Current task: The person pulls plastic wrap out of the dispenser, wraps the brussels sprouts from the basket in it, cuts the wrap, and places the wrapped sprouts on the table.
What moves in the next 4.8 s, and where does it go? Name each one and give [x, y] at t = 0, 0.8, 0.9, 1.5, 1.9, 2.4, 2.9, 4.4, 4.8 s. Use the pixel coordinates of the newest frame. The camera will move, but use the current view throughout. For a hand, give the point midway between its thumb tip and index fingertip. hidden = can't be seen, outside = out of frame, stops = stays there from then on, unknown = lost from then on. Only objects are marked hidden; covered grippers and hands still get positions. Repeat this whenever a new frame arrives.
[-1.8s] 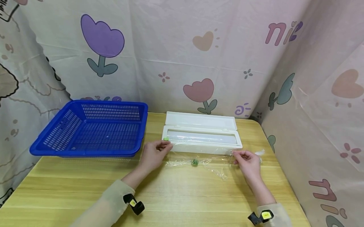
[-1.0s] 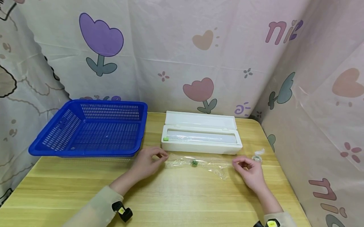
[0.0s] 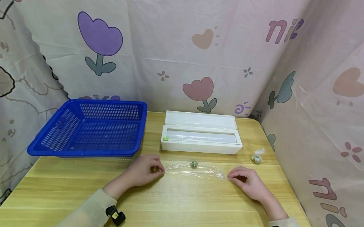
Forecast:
left hand: [160, 175] [159, 179] [158, 179] [179, 167] [188, 165] [191, 167] stops
right hand: [227, 181] [226, 184] [226, 183] [212, 170] [201, 168] [193, 168] [191, 168] stops

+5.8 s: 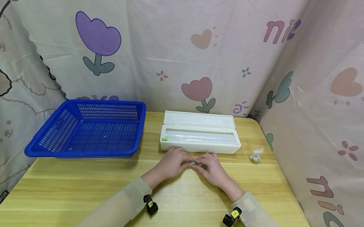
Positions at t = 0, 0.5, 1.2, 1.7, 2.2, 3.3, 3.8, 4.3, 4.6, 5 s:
brussels sprout: [193, 163] [193, 165] [192, 170] [191, 170] [190, 169] [192, 168] stops
sheet of clear plastic wrap: [193, 165] [199, 178] [187, 184] [187, 176] [190, 164] [190, 161] [189, 161] [190, 161] [190, 161] [192, 164]
left hand: [191, 165] [189, 166] [190, 173] [191, 174] [193, 175] [188, 171] [187, 171] [187, 170] [187, 171] [190, 167]
right hand: [189, 167] [191, 169] [189, 179] [190, 178] [189, 175] [189, 167] [188, 166] [189, 167] [188, 166] [190, 168]

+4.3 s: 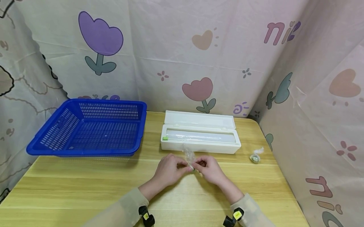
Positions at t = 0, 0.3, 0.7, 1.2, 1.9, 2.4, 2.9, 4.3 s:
sheet of clear plastic wrap: [190, 160] [191, 161] [192, 163] [192, 168] [190, 172] [192, 169] [192, 164] [191, 168]
right hand: [189, 167] [188, 165] [191, 168] [190, 168] [189, 173] [187, 175] [189, 170] [189, 169]

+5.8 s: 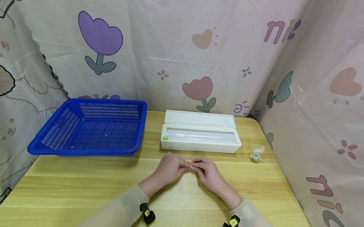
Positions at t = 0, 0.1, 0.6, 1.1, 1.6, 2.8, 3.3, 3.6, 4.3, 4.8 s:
brussels sprout: [192, 168] [192, 168] [192, 168] [192, 167] [193, 168] [193, 165] [193, 163] [193, 164] [199, 163] [221, 159]
sheet of clear plastic wrap: [192, 168] [192, 168] [192, 167] [192, 167] [193, 168] [193, 165] [193, 163] [193, 164] [199, 163] [220, 159]
left hand: [188, 170] [188, 170] [188, 169] [190, 167] [189, 170] [190, 168] [190, 165] [191, 166] [188, 164] [183, 163]
right hand: [188, 169] [188, 169] [188, 168] [189, 169] [189, 169] [188, 169] [190, 165] [188, 168] [194, 165] [217, 160]

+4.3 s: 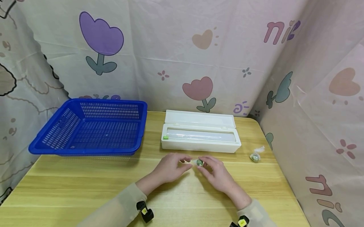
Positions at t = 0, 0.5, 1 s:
brussels sprout: [200, 163] [221, 159] [241, 160]
sheet of clear plastic wrap: [199, 163] [220, 159] [240, 160]
left hand: [189, 164] [184, 163] [181, 162]
right hand: [195, 165] [217, 160] [238, 161]

